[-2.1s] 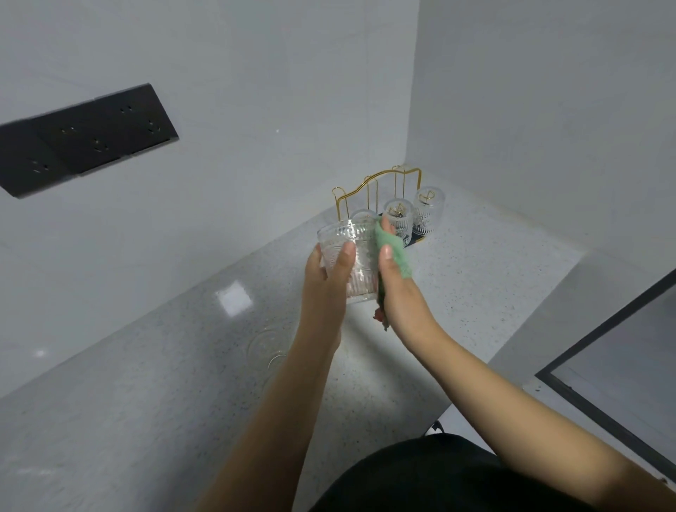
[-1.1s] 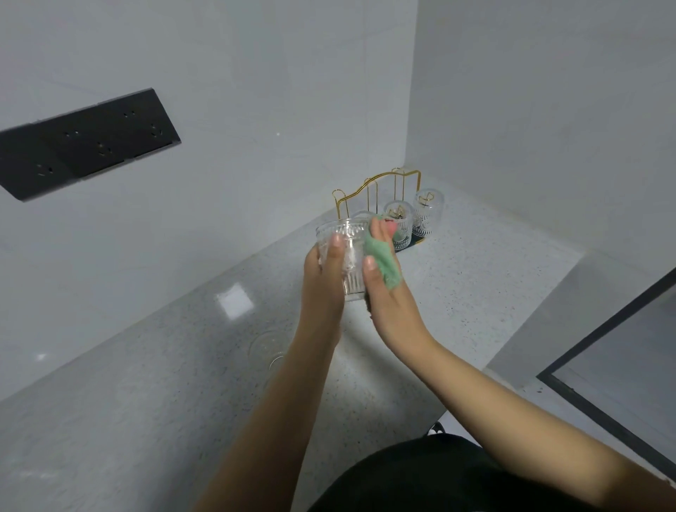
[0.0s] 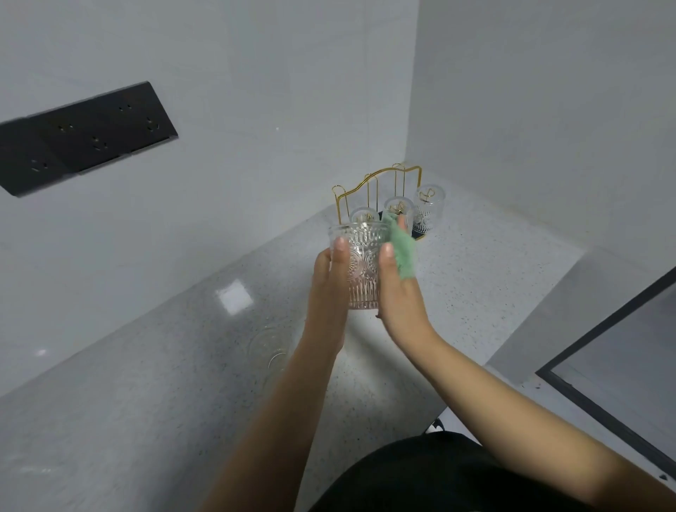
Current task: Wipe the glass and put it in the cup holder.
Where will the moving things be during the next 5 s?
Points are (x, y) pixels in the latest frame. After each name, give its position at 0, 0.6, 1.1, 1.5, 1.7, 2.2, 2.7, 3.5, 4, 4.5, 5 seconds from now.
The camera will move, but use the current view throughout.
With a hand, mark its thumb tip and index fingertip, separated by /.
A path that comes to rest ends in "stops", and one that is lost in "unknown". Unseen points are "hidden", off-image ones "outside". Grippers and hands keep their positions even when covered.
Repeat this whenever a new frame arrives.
ribbed clear drinking glass: (361, 265) (358, 304) (368, 290) (368, 298) (369, 287) (371, 284) (371, 278) (375, 278) (374, 273) stops
green cleaning cloth: (401, 249) (389, 284) (396, 288) (381, 300) (397, 288) (399, 284) (398, 279) (398, 272) (404, 267) (411, 266) (407, 270)
left hand: (353, 234)/(358, 246) (377, 280)/(391, 294) (353, 263)/(374, 271) (351, 264)/(380, 289) (361, 274)/(361, 272) (361, 274)/(358, 269) (364, 266)/(362, 263) (353, 257)/(376, 269) (372, 265)/(369, 258) (370, 266)/(369, 258) (370, 258)/(374, 257)
right hand: (385, 241)/(386, 214) (366, 314)/(357, 317) (373, 301)/(355, 286) (365, 335)/(351, 326) (370, 299)/(357, 287) (371, 291)/(356, 280) (372, 288)/(357, 276) (373, 291)/(356, 278) (376, 277)/(356, 263) (383, 270)/(364, 260) (377, 279)/(358, 264)

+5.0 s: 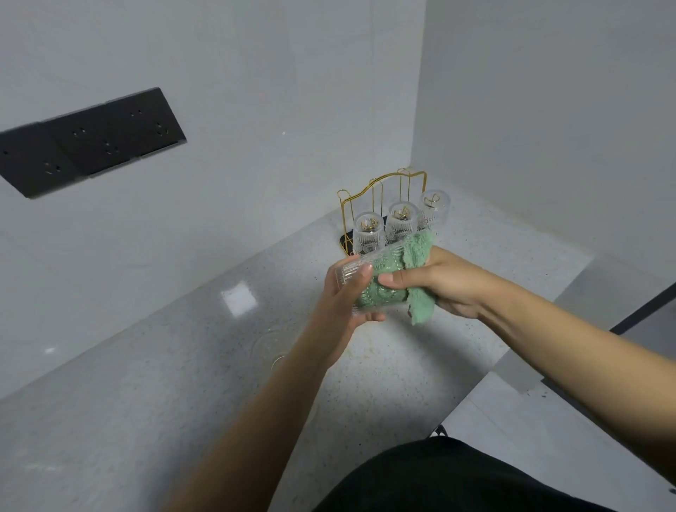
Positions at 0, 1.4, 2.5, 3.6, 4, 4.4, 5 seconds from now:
ribbed clear drinking glass: (378, 277) (356, 287) (351, 278) (377, 274) (372, 269) (374, 266) (391, 259)
green cleaning cloth: (410, 274) (415, 246) (391, 262) (410, 246) (407, 244) (406, 241) (431, 227)
left hand: (373, 263)/(378, 261) (348, 254)/(377, 258) (372, 261)/(382, 256) (353, 260)/(392, 274) (355, 262)/(382, 266) (361, 256)/(383, 263) (384, 243)/(389, 255)
right hand: (380, 283)/(361, 269) (392, 245)/(393, 246) (405, 231)/(372, 258) (416, 212)/(401, 230) (411, 207)/(404, 234) (414, 203)/(406, 232) (429, 201)/(422, 226)

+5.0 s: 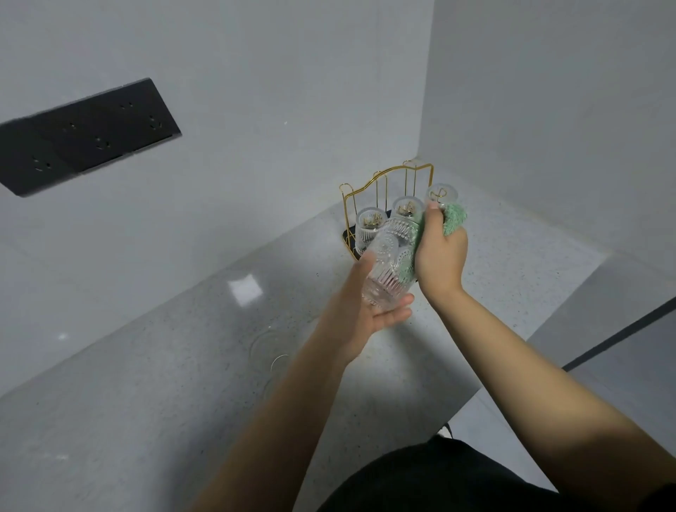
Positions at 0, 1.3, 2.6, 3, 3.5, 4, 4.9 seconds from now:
ribbed clear drinking glass: (392, 264) (389, 178) (343, 199) stops
green cleaning cloth: (435, 230) (427, 147) (403, 147) (402, 150) (398, 179) (364, 287) (338, 348)
ribbed clear drinking glass: (242, 429) (242, 429) (242, 429) (242, 429) (242, 429) (265, 412) (303, 384)
left hand: (383, 248)/(390, 258) (408, 176)/(377, 170) (358, 185)/(338, 176) (359, 178)/(336, 176) (352, 195)/(333, 200) (322, 293)/(303, 295) (318, 388)/(276, 363)
right hand: (434, 202)/(425, 230) (422, 133)/(416, 149) (403, 136)/(396, 142) (403, 137)/(394, 146) (397, 161)/(393, 169) (363, 256)/(351, 275) (337, 313)/(324, 333)

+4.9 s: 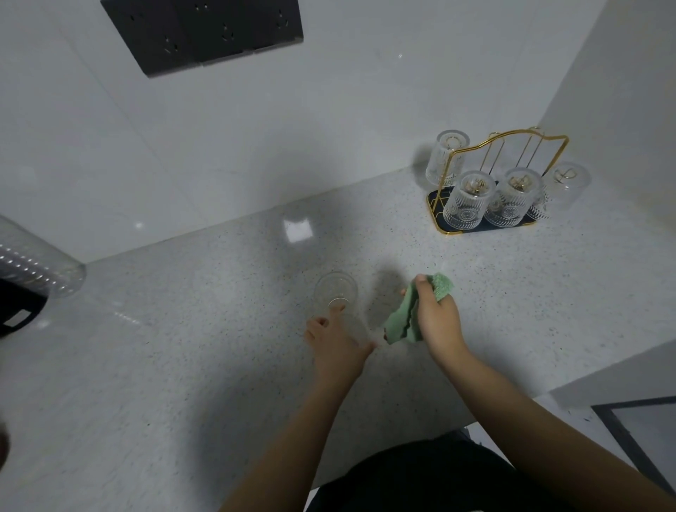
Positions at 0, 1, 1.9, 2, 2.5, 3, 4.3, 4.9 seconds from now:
green cleaning cloth: (412, 308) (485, 272) (521, 240) (520, 237) (526, 226) (511, 214) (512, 221) (509, 212)
ribbed clear drinking glass: (348, 329) (415, 275) (427, 249) (436, 252) (439, 253) (432, 238) (424, 232) (432, 241)
left hand: (376, 339)/(340, 303) (453, 236)/(436, 260) (470, 209)/(452, 223) (477, 212)/(472, 224) (506, 235)/(486, 224) (484, 222)/(474, 212) (462, 212)/(451, 206) (481, 231)/(476, 226)
right hand: (421, 273)/(401, 289) (479, 240)/(452, 232) (513, 211)/(485, 199) (516, 206)/(459, 224) (532, 196)/(470, 210) (516, 187)/(459, 205) (507, 184)/(464, 187) (544, 161)/(482, 179)

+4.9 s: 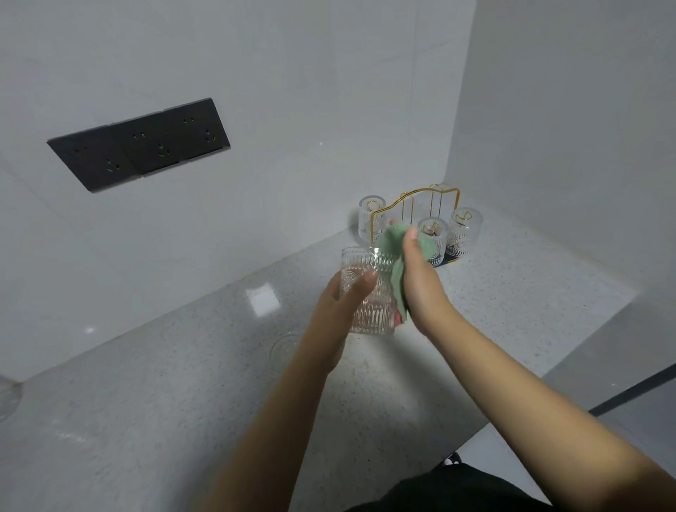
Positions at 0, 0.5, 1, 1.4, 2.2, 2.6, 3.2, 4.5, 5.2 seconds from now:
green cleaning cloth: (402, 257) (395, 301) (395, 298) (392, 291) (381, 294) (382, 293) (399, 294) (397, 300) (400, 305)
ribbed clear drinking glass: (369, 290) (364, 321) (365, 296) (369, 293) (367, 299) (367, 296) (374, 297) (375, 302) (373, 305)
left hand: (378, 275)/(383, 272) (384, 287)/(398, 307) (365, 278)/(357, 276) (350, 266)/(364, 277) (350, 269)/(381, 292) (352, 267)/(380, 287) (362, 275)/(376, 288) (356, 273)/(383, 300) (361, 285)/(372, 292)
right hand: (407, 218)/(382, 234) (365, 325)/(361, 322) (364, 287)/(348, 286) (361, 303)/(347, 285) (362, 320)/(354, 311) (367, 323)/(352, 311) (373, 307)/(356, 292) (374, 320)/(356, 309) (371, 316)/(356, 303)

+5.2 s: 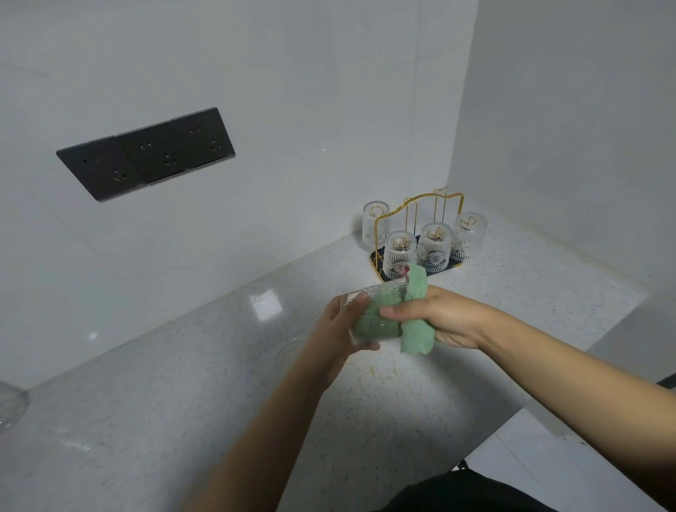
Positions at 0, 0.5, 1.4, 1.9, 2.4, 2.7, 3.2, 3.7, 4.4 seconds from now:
green cleaning cloth: (408, 312) (423, 286) (412, 281) (407, 269) (420, 269) (428, 247) (427, 249) (433, 248) (442, 245)
ribbed clear drinking glass: (380, 312) (382, 325) (353, 280) (362, 290) (373, 310) (388, 294) (379, 293) (381, 285) (392, 289)
left hand: (368, 292)/(378, 299) (389, 309)/(412, 311) (371, 266)/(402, 262) (384, 282)/(394, 267) (383, 278)/(407, 292) (388, 285)/(378, 282) (379, 281)/(376, 281) (406, 309)/(373, 283) (374, 276)/(401, 285)
right hand: (379, 324)/(363, 311) (397, 322)/(392, 311) (391, 261)/(388, 251) (415, 241)/(383, 267) (401, 237)/(387, 253) (415, 226)/(416, 259) (414, 228)/(411, 262) (420, 229)/(415, 261) (428, 223)/(424, 254)

